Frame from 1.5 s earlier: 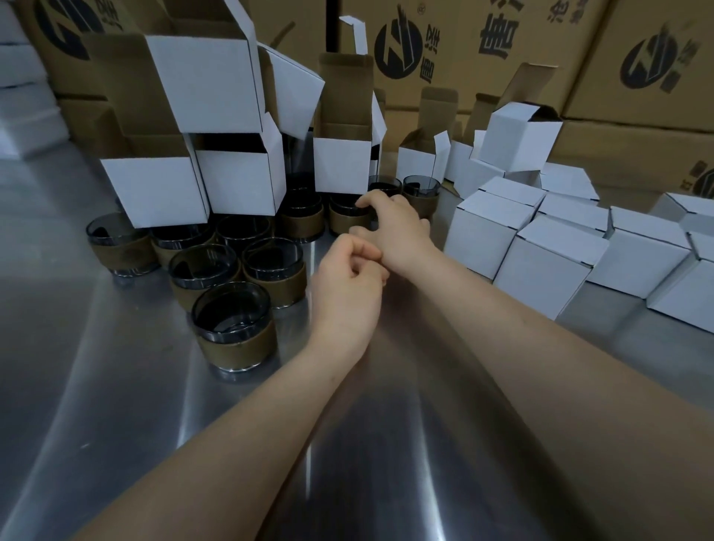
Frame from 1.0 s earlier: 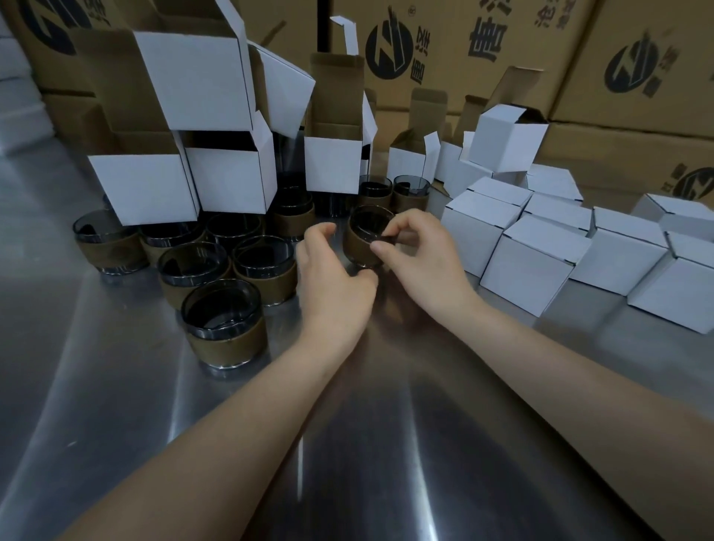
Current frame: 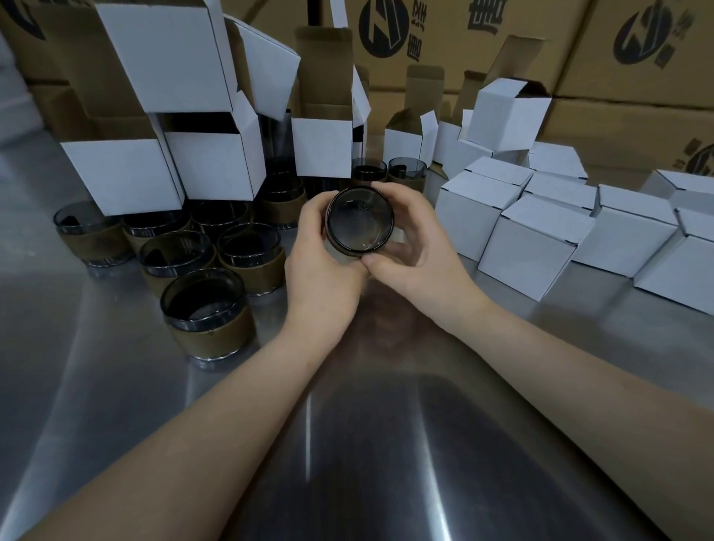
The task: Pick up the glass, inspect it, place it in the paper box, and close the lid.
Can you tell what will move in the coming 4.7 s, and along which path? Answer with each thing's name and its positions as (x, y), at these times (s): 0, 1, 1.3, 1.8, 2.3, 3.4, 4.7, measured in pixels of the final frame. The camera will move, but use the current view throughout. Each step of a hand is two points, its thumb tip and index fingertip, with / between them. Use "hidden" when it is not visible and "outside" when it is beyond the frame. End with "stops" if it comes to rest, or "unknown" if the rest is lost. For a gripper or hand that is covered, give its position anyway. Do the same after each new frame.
smoky glass with brown sleeve: (359, 221) (359, 210) (362, 220) (372, 226) (370, 223) (377, 221) (367, 212)
left hand: (367, 260)/(348, 196) (366, 223)/(352, 214) (382, 227)/(356, 206) (398, 250)/(358, 205) (397, 261)/(353, 201) (351, 210)/(349, 210) (341, 210)/(350, 211)
right hand: (363, 257)/(368, 190) (373, 233)/(374, 202) (387, 224)/(384, 193) (382, 235)/(400, 180) (406, 231)/(402, 170) (380, 229)/(384, 215) (378, 218)/(353, 220)

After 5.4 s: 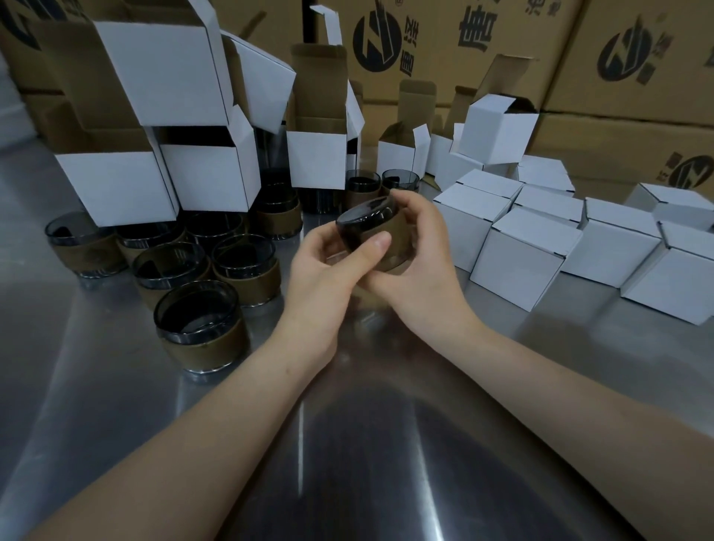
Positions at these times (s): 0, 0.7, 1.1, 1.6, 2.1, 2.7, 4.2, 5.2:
smoky glass with brown sleeve: (376, 233) (358, 220) (380, 221) (361, 198) (304, 166) (376, 224) (383, 207) (389, 234)
small white paper box: (318, 152) (318, 152) (318, 152) (318, 152) (319, 133) (347, 208) (381, 256) (384, 257)
left hand: (383, 240)/(363, 224) (335, 227)/(361, 223) (380, 248)/(367, 228) (368, 249)/(325, 211) (346, 259)/(324, 215) (347, 248)/(322, 190) (390, 274)/(349, 201) (397, 272)/(362, 194)
right hand: (346, 266)/(386, 196) (350, 259)/(374, 198) (377, 224)/(374, 206) (344, 210)/(364, 183) (291, 192)/(308, 146) (374, 256)/(367, 201) (366, 236)/(379, 173) (371, 250)/(387, 225)

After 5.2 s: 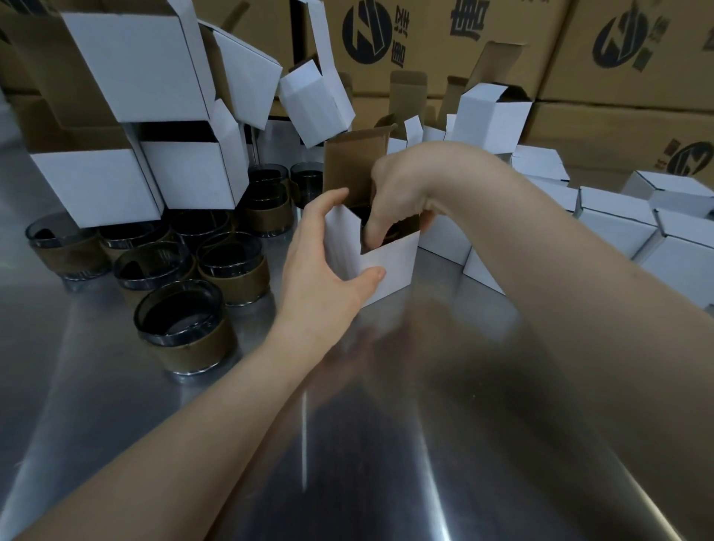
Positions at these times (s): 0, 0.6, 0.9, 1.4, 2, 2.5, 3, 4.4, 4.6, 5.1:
small white paper box: (373, 252) (367, 250) (361, 250) (362, 255) (359, 256) (360, 257) (359, 257) (357, 257) (355, 248) (397, 238)
left hand: (386, 267)/(348, 188) (372, 264)/(341, 185) (359, 263)/(349, 187) (337, 233)/(343, 203) (346, 230)/(327, 194) (353, 230)/(348, 196) (353, 237)/(360, 221) (352, 232)/(362, 238) (337, 229)/(338, 204) (331, 242)/(346, 228)
right hand: (360, 245)/(375, 220) (349, 241)/(363, 213) (371, 192)/(364, 166) (388, 188)/(382, 169) (382, 193)/(389, 191) (387, 223)/(383, 204) (386, 239)/(380, 216) (362, 263)/(377, 234) (349, 253)/(362, 218) (391, 231)/(411, 203)

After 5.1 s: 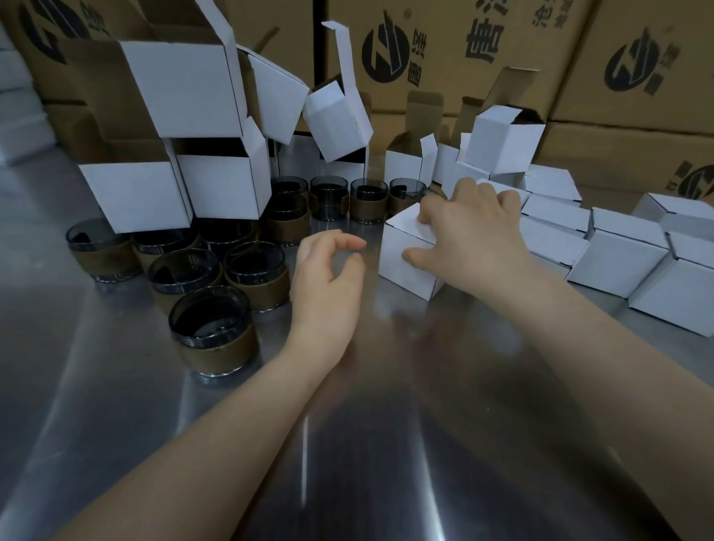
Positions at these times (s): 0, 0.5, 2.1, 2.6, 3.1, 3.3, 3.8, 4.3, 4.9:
small white paper box: (415, 252) (411, 259) (525, 181) stops
small white paper box: (223, 178) (223, 178) (218, 179) (261, 172) (310, 165) (335, 167) (380, 227) (395, 215) (395, 215)
smoky glass with brown sleeve: (258, 277) (258, 277) (258, 277) (258, 277) (258, 277) (258, 277) (258, 277) (258, 277) (273, 273)
right hand: (408, 245)/(428, 218) (397, 257)/(403, 204) (243, 161)/(232, 136) unknown

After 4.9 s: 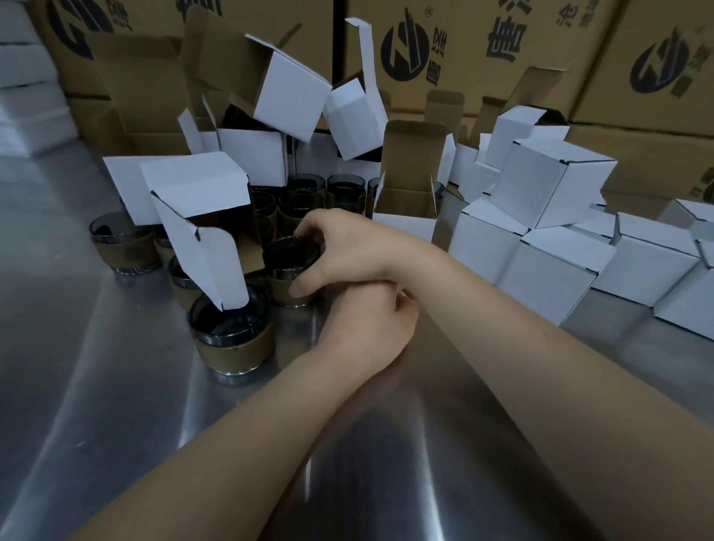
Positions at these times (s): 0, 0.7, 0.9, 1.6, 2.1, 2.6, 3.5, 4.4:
smoky glass with brown sleeve: (292, 270) (375, 226) (374, 227) (379, 221) (382, 216) (395, 223) (391, 219) (392, 207)
left hand: (405, 293)/(402, 316) (375, 268)/(339, 211) (376, 263)/(350, 205) (378, 262)/(346, 198) (391, 247)/(360, 221) (388, 265)/(360, 192) (388, 268)/(357, 203) (367, 234)/(382, 224)
right hand: (290, 289)/(291, 238) (355, 254)/(383, 197) (356, 259)/(384, 196) (358, 251)/(387, 192) (365, 240)/(385, 202) (363, 245)/(413, 169) (377, 249)/(396, 174) (383, 231)/(395, 186)

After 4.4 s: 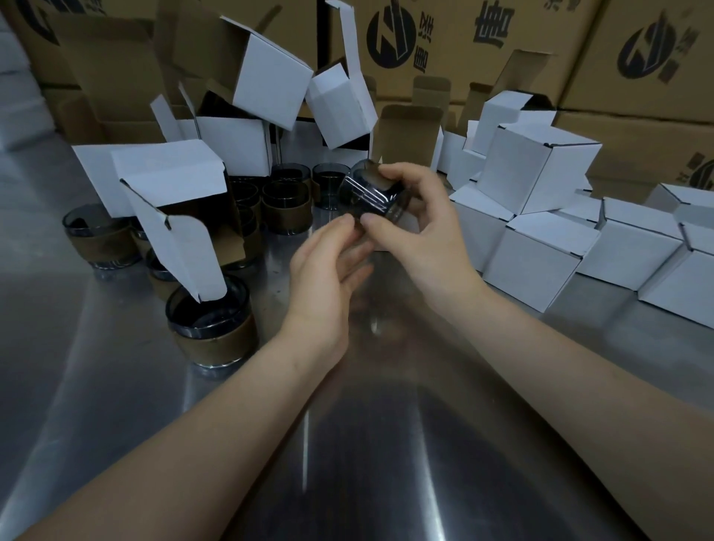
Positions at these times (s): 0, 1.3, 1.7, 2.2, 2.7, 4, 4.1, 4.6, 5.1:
small white paper box: (402, 202) (402, 202) (402, 202) (402, 202) (402, 202) (376, 249) (378, 250) (387, 254) (387, 254)
smoky glass with brown sleeve: (374, 193) (354, 207) (354, 212) (356, 218) (372, 204) (391, 170) (387, 173) (391, 189) (392, 215)
left hand: (349, 222)/(365, 211) (317, 213)/(331, 213) (356, 221)/(361, 213) (323, 214)/(360, 213) (317, 214)/(363, 221) (396, 257)/(338, 182) (399, 260)/(338, 185) (404, 269)/(346, 195) (409, 269)/(357, 187)
right hand: (366, 218)/(377, 172) (353, 226)/(377, 180) (341, 241)/(366, 176) (381, 204)/(365, 184) (375, 209)/(367, 173) (382, 166)/(395, 133) (371, 171)/(391, 134) (377, 207)/(387, 145) (380, 235)/(392, 201)

